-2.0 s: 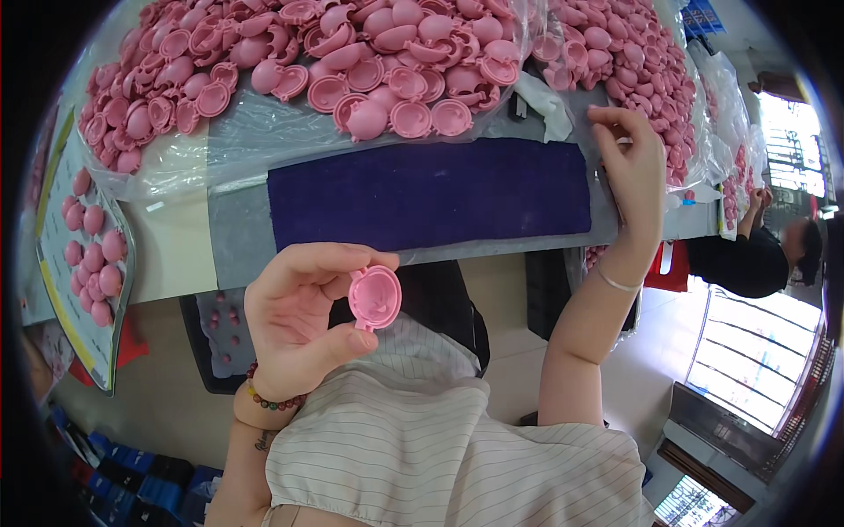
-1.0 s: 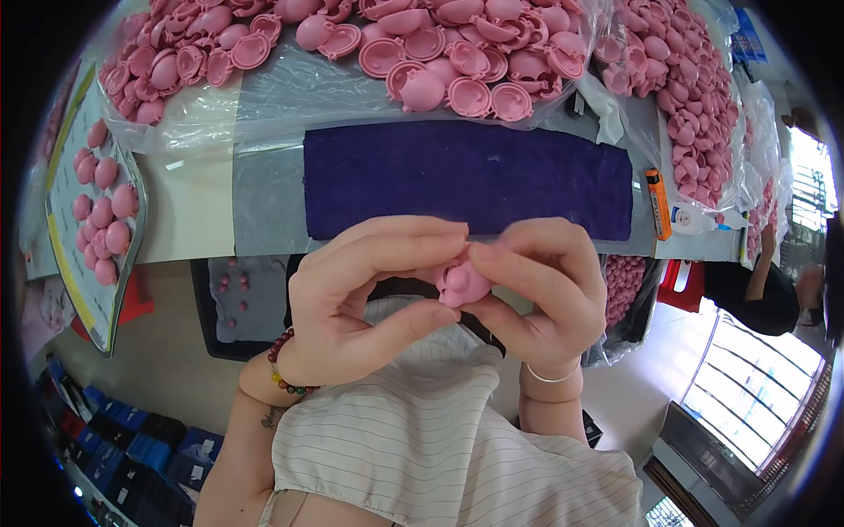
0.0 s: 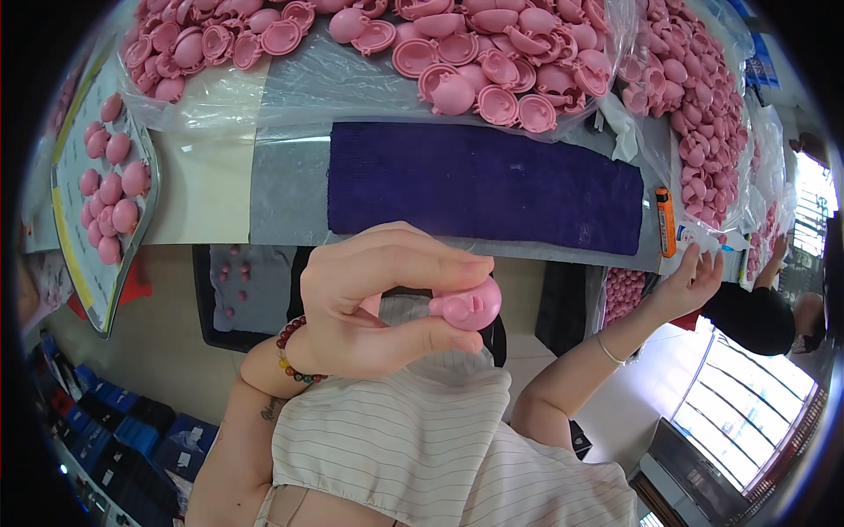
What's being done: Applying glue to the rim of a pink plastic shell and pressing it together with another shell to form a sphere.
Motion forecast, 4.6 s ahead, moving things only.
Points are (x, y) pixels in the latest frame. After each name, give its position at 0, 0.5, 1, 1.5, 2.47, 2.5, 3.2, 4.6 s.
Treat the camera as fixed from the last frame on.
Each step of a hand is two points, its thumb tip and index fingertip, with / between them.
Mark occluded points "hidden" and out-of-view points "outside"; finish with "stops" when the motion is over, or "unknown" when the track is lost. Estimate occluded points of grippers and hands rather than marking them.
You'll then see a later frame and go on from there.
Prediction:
glue bottle with blue nozzle: (703, 240) (700, 253) (641, 212) (640, 212) (634, 215) (633, 217) (555, 277) (577, 372)
pink plastic shell: (460, 300) (427, 283) (421, 267) (401, 287) (127, 147) stops
pink plastic shell: (473, 303) (433, 291) (425, 271) (410, 290) (127, 147) stops
pink plastic shell: (247, 50) (247, 50) (247, 50) (247, 50) (247, 50) (237, 40) (497, 266) (474, 282)
left hand: (471, 341)/(475, 274) (398, 321)/(447, 256) (321, 266)/(457, 252) (433, 337)/(401, 230) (248, 80)/(243, 57) (259, 81)/(254, 60) (436, 285)/(458, 259) (442, 327)/(465, 234)
right hand: (699, 246)/(717, 254) (713, 255)/(707, 232) (645, 214)/(636, 181) (643, 213)/(637, 185) (633, 216)/(626, 188) (633, 216)/(626, 188) (568, 306)/(519, 244) (541, 458)/(560, 326)

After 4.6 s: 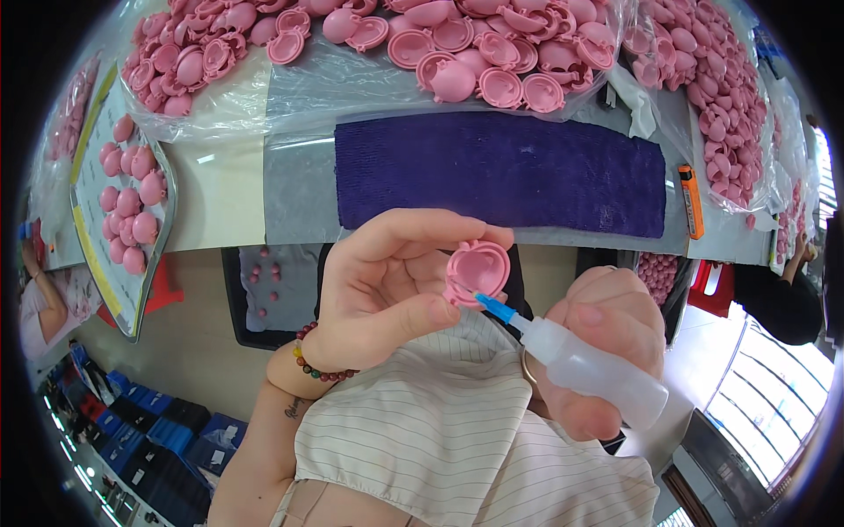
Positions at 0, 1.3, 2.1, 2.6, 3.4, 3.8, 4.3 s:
glue bottle with blue nozzle: (589, 368) (694, 303) (729, 219) stops
pink plastic shell: (477, 271) (454, 280) (448, 312) (448, 312) (443, 313) (447, 281) (480, 269)
pink plastic shell: hidden hidden hidden (711, 145) (623, 187) (585, 168) (499, 271)
left hand: (452, 319)/(472, 221) (417, 319)/(452, 218) (410, 377)/(437, 266) (411, 375)/(437, 265) (403, 374)/(431, 266) (426, 346)/(435, 240) (476, 307)/(481, 229)
right hand: (552, 459)/(573, 317) (709, 366)/(729, 256) (730, 207)/(746, 212) (713, 150)/(714, 130) (661, 173)/(652, 153) (584, 180)/(609, 158) (500, 284)/(518, 238)

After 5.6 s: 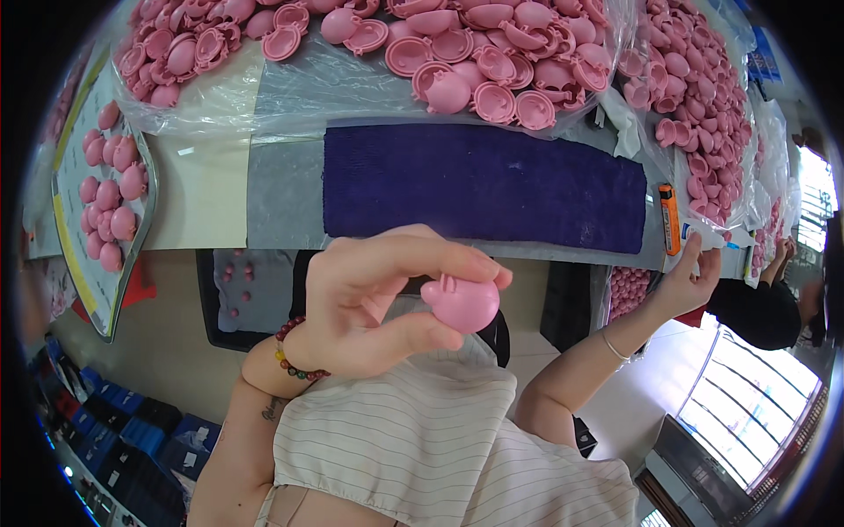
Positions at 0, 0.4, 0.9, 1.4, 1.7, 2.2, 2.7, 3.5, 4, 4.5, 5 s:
glue bottle with blue nozzle: (705, 237) (702, 261) (653, 218) (643, 218) (655, 253) (587, 305) (607, 302) (593, 384) (612, 381) (605, 365) (718, 270)
pink plastic shell: (458, 300) (411, 277) (96, 185) (115, 193) stops
pink plastic shell: (468, 303) (415, 281) (96, 185) (115, 193) stops
pink plastic shell: (281, 42) (281, 42) (281, 42) (266, 39) (344, 244) (477, 267) (487, 286) (490, 299) (487, 305) (477, 289) (447, 311)
left hand: (462, 360)/(483, 271) (320, 296)/(443, 243) (97, 193)/(83, 174) (285, 84)/(289, 56) (374, 295)/(325, 214) (477, 313)/(489, 265) (470, 291)/(504, 237) (455, 334)/(483, 248) (454, 348)/(480, 257) (459, 325)/(469, 256) (390, 319)/(469, 245)
right hand: (698, 237)/(712, 246) (710, 273)/(716, 236) (654, 229)/(655, 188) (646, 227)/(650, 185) (665, 271)/(650, 218) (593, 339)/(559, 259) (624, 333)/(598, 246) (580, 473)/(590, 333) (614, 468)/(613, 323) (608, 455)/(613, 314) (719, 272)/(731, 277)

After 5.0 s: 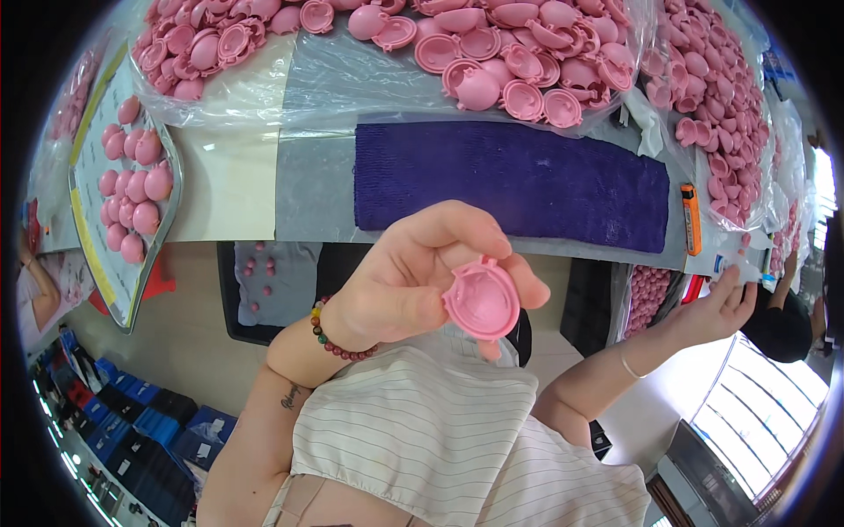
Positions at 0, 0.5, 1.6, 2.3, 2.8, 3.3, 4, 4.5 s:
glue bottle with blue nozzle: (738, 270) (727, 242) (727, 242) (727, 242) (727, 242) (727, 242) (727, 242) (682, 228)
pink plastic shell: (481, 300) (475, 352) (500, 280) (506, 259) (506, 260) (490, 266) (492, 292) (457, 267)
pink plastic shell: hidden hidden (580, 173) (595, 234) (519, 263) (503, 269) (504, 295) (461, 271)
left hand: (421, 310)/(500, 238) (447, 355)/(473, 319) (468, 328)/(501, 228) (494, 298)/(494, 207) (499, 313)/(507, 219) (499, 310)/(498, 219) (496, 328)/(509, 253) (377, 326)/(487, 236)
right hand: (739, 273)/(750, 279) (752, 276)/(766, 300) (579, 197)/(588, 146) (584, 246)/(608, 201) (515, 280)/(543, 240) (645, 269)/(655, 269) (723, 232)/(727, 239) (685, 243)/(686, 200)

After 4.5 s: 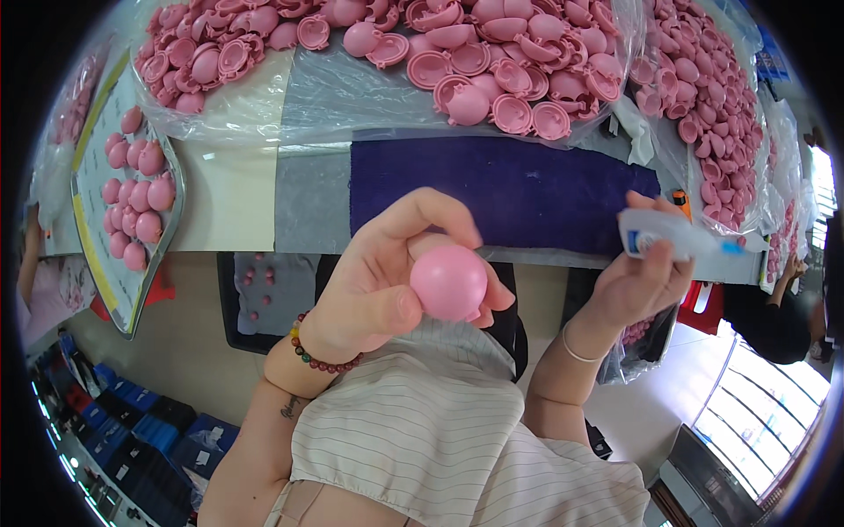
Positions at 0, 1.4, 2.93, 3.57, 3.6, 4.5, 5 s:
glue bottle with blue nozzle: (670, 236) (660, 244) (656, 316) (596, 384) (597, 384) (607, 371) (693, 317)
pink plastic shell: (446, 279) (131, 173) stops
pink plastic shell: (450, 283) (131, 173) stops
pink plastic shell: (313, 33) (313, 33) (504, 292) (499, 303) (500, 304) (492, 305) (485, 309)
left hand: (371, 335)/(476, 249) (334, 113)/(321, 72) (473, 323)/(499, 230) (470, 341)/(487, 259) (470, 343)/(487, 261) (472, 343)/(480, 270) (464, 335)/(488, 266)
right hand: (673, 251)/(675, 208) (656, 248)/(654, 212) (662, 350)/(656, 259) (564, 466)/(582, 341) (562, 465)/(581, 340) (607, 458)/(610, 320) (706, 352)/(722, 283)

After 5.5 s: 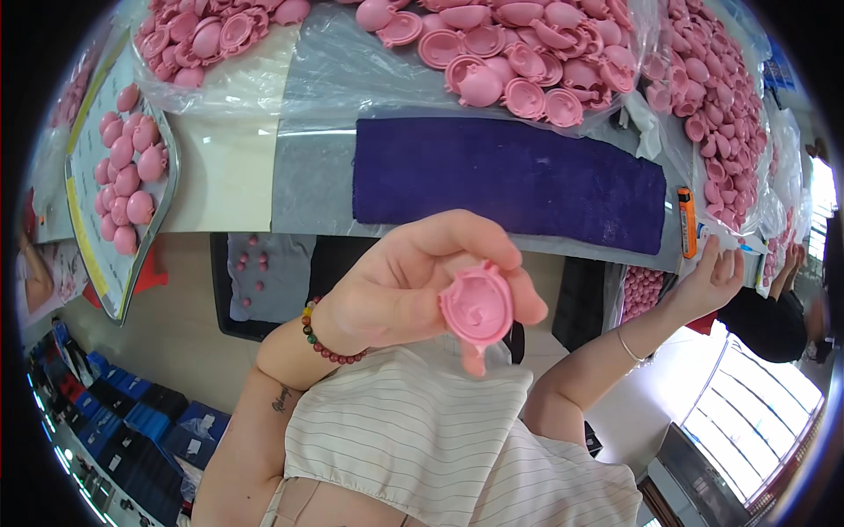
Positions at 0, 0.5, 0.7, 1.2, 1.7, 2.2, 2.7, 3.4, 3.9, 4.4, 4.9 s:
glue bottle with blue nozzle: (720, 242) (732, 240) (732, 240) (732, 240) (732, 240) (732, 240) (732, 240) (722, 246) (667, 208) stops
pink plastic shell: (476, 304) (451, 286) (444, 286) (482, 301) (491, 264) (492, 266) (490, 270) (462, 283) (470, 298) (459, 316) (486, 301)
pink plastic shell: hidden hidden (685, 144) (571, 199) (573, 263) (503, 273) (503, 273) (466, 288) (474, 302) (462, 320) (488, 305)
left hand: (435, 306)/(487, 254) (385, 303)/(467, 215) (381, 305)/(450, 218) (431, 345)/(479, 239) (476, 309)/(479, 226) (493, 315)/(499, 229) (495, 329)/(499, 226) (413, 292)/(479, 252) (451, 370)/(493, 265) (446, 402)/(474, 285) (452, 365)/(490, 273)
right hand: (715, 236)/(735, 250) (688, 143)/(686, 116) (685, 152)/(683, 131) (583, 200)/(581, 187) (555, 285)/(582, 218) (491, 285)/(523, 242) (546, 282)/(587, 252) (720, 230)/(713, 235) (680, 215)/(664, 178) (681, 213)/(661, 176) (677, 212)/(656, 178)

